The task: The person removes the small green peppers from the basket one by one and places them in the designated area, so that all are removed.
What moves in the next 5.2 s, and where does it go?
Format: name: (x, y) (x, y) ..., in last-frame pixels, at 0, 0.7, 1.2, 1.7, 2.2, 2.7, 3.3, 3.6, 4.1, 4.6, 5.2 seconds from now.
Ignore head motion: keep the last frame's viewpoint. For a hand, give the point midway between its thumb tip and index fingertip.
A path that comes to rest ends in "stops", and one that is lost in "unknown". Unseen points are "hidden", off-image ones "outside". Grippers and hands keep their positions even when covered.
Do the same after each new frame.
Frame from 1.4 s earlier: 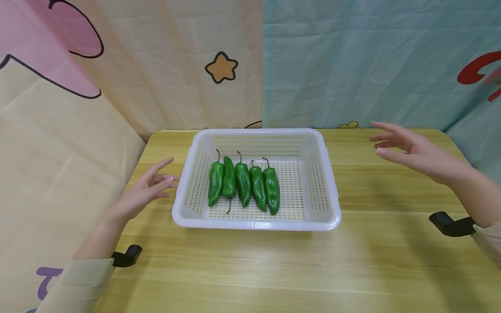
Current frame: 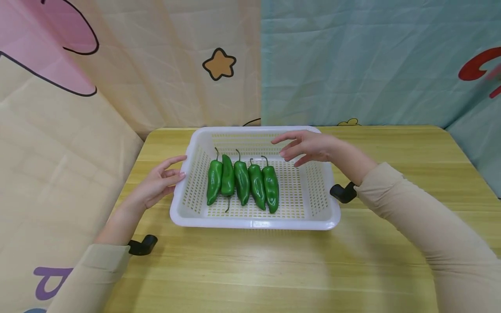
green pepper: (271, 187) (271, 187) (271, 187) (270, 188) (269, 187) (269, 186) (268, 181) (267, 177) (269, 169) (278, 162) (292, 153)
right hand: (277, 149) (264, 163) (266, 176) (263, 178) (262, 179) (262, 178) (260, 172) (260, 166) (262, 158) (272, 149) (288, 138)

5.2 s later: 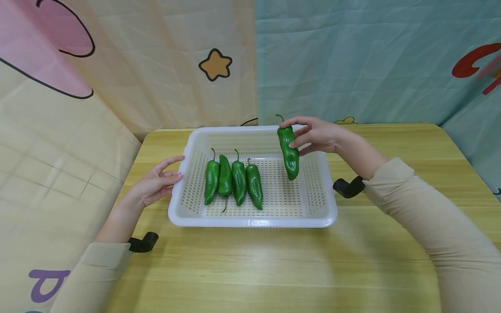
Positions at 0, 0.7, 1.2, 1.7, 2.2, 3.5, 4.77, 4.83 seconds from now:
green pepper: (289, 152) (315, 145) (334, 146) (344, 146) (345, 147) (334, 160) stops
right hand: (285, 137) (311, 130) (331, 130) (342, 130) (344, 132) (331, 150) (334, 139) (334, 138)

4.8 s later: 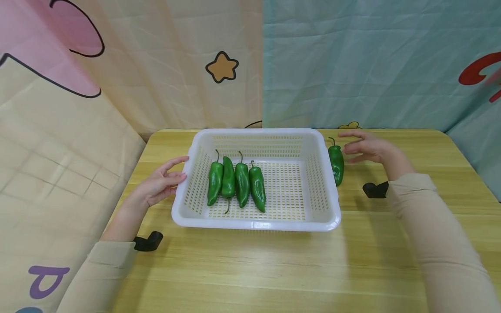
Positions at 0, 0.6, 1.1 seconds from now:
right hand: (339, 142) (331, 133) (315, 135)

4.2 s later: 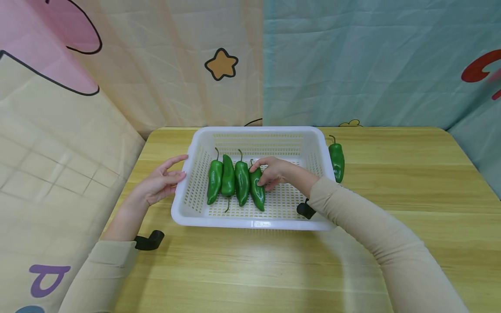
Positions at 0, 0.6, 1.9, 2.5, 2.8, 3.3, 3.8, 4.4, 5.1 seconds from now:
green pepper: (257, 187) (257, 186) (258, 179) (265, 172) (272, 169) (290, 165) (306, 161) (327, 160) (345, 162)
right hand: (252, 180) (253, 179) (256, 169) (262, 161) (270, 158) (288, 155) (306, 149) (327, 148) (348, 151)

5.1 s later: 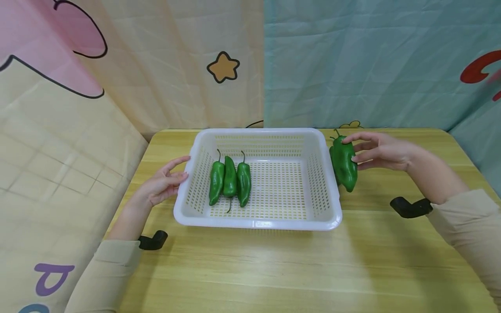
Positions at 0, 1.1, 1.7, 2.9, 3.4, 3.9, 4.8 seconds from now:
green pepper: (345, 163) (356, 172) (355, 175) (353, 169) stops
right hand: (348, 151) (360, 163) (360, 166) (356, 160) (356, 158) (357, 155) (354, 147)

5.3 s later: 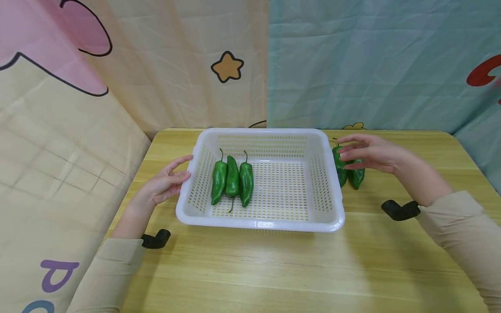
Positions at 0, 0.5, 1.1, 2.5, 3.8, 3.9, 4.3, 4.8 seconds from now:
right hand: (339, 150) (318, 150) (293, 151) (248, 170) (243, 177) stops

